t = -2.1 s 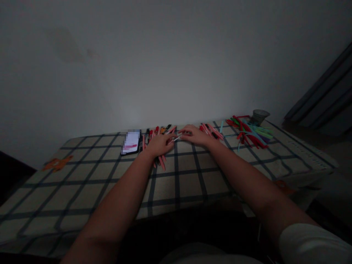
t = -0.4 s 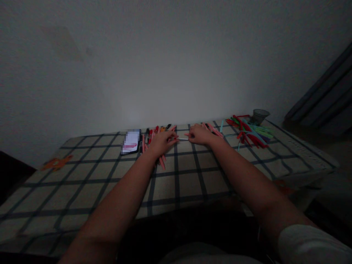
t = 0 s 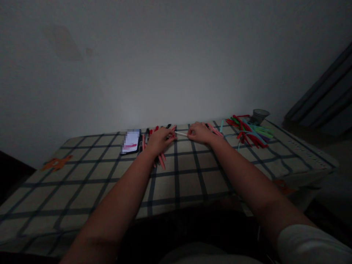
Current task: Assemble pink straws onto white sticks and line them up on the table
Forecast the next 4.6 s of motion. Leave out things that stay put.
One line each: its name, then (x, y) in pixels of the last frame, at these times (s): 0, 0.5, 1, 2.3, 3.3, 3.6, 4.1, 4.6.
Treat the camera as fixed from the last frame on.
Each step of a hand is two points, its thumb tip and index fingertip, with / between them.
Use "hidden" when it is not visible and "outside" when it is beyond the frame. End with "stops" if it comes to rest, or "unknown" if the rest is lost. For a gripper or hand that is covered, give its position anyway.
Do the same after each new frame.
thin white stick: (181, 134) (178, 133) (177, 136) stops
left hand: (175, 138)/(175, 135) (168, 135)/(169, 132) (172, 137)/(172, 135) (174, 140)/(174, 138) stops

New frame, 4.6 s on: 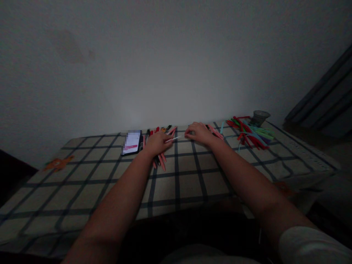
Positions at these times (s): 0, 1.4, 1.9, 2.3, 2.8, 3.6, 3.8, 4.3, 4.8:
left hand: (173, 142)/(174, 139) (170, 137)/(169, 137) stops

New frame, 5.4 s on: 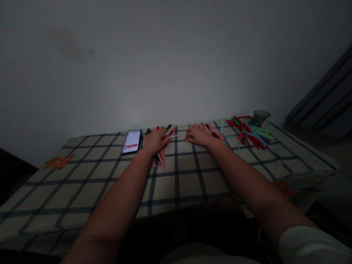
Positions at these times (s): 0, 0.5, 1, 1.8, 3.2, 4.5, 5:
pink straw tube: hidden hidden hidden hidden (187, 136) (178, 139) (176, 140)
right hand: (187, 140)/(187, 140) (184, 137)/(183, 137) (184, 137)/(183, 137) (183, 139)/(181, 139) (185, 138)/(185, 137) (179, 141)/(180, 140) (178, 141)/(178, 140)

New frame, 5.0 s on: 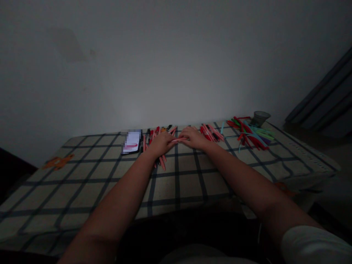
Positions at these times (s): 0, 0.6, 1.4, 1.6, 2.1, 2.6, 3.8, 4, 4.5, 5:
pink straw tube: (177, 140) (177, 139) (178, 139) (177, 140) (177, 139) (177, 139) (168, 138) (168, 139) (168, 139) (172, 141)
left hand: (178, 142)/(177, 141) (176, 141)/(176, 140) (176, 141)/(175, 139) (176, 141)/(176, 140) (177, 141)/(176, 140) (175, 141)/(175, 139) (149, 124)/(152, 130) (151, 125)/(152, 130) (150, 125)/(152, 131) (152, 122)/(160, 130)
right hand: (178, 141)/(179, 141) (179, 139)/(181, 140) (180, 139)/(182, 139) (180, 138)/(181, 140) (180, 137)/(182, 142) (179, 139)/(182, 141) (182, 134)/(184, 138) (182, 135)/(184, 139) (182, 135)/(184, 139) (173, 147)/(173, 147)

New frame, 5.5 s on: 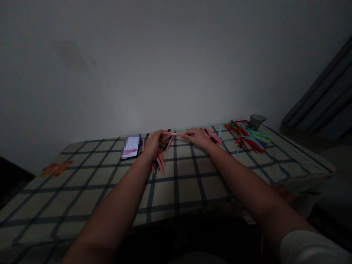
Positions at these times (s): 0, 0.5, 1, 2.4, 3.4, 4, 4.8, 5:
pink straw tube: (175, 134) (180, 138) (183, 135) hidden hidden hidden hidden hidden
left hand: (163, 130)/(168, 133) (169, 142)/(173, 137) (180, 148)/(182, 139) (167, 140)/(163, 141) (170, 139)/(169, 139) (174, 143)/(174, 138) (174, 143)/(175, 141) (174, 143)/(174, 142)
right hand: (181, 137)/(183, 140) (183, 140)/(185, 138) (186, 130)/(185, 131) (209, 125)/(209, 126) (187, 131)/(189, 139) (184, 138)/(185, 141) (181, 141)/(180, 144) (180, 141)/(180, 143)

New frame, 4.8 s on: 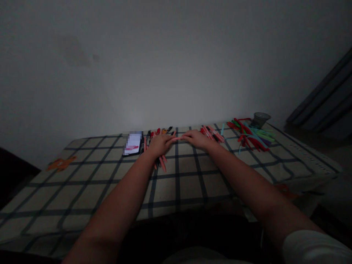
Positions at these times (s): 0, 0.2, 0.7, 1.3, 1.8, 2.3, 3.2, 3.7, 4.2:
pink straw tube: (179, 139) (179, 138) (180, 139) (181, 138) (181, 139) (180, 139) (185, 134) (189, 132) (190, 138)
right hand: (182, 138)/(182, 142) (182, 139)/(181, 140) (182, 139)/(183, 140) (182, 140)/(184, 140) (182, 140)/(183, 139) (182, 140)/(182, 140) (187, 135)/(187, 133) (189, 134)/(190, 133) (187, 138)/(192, 139)

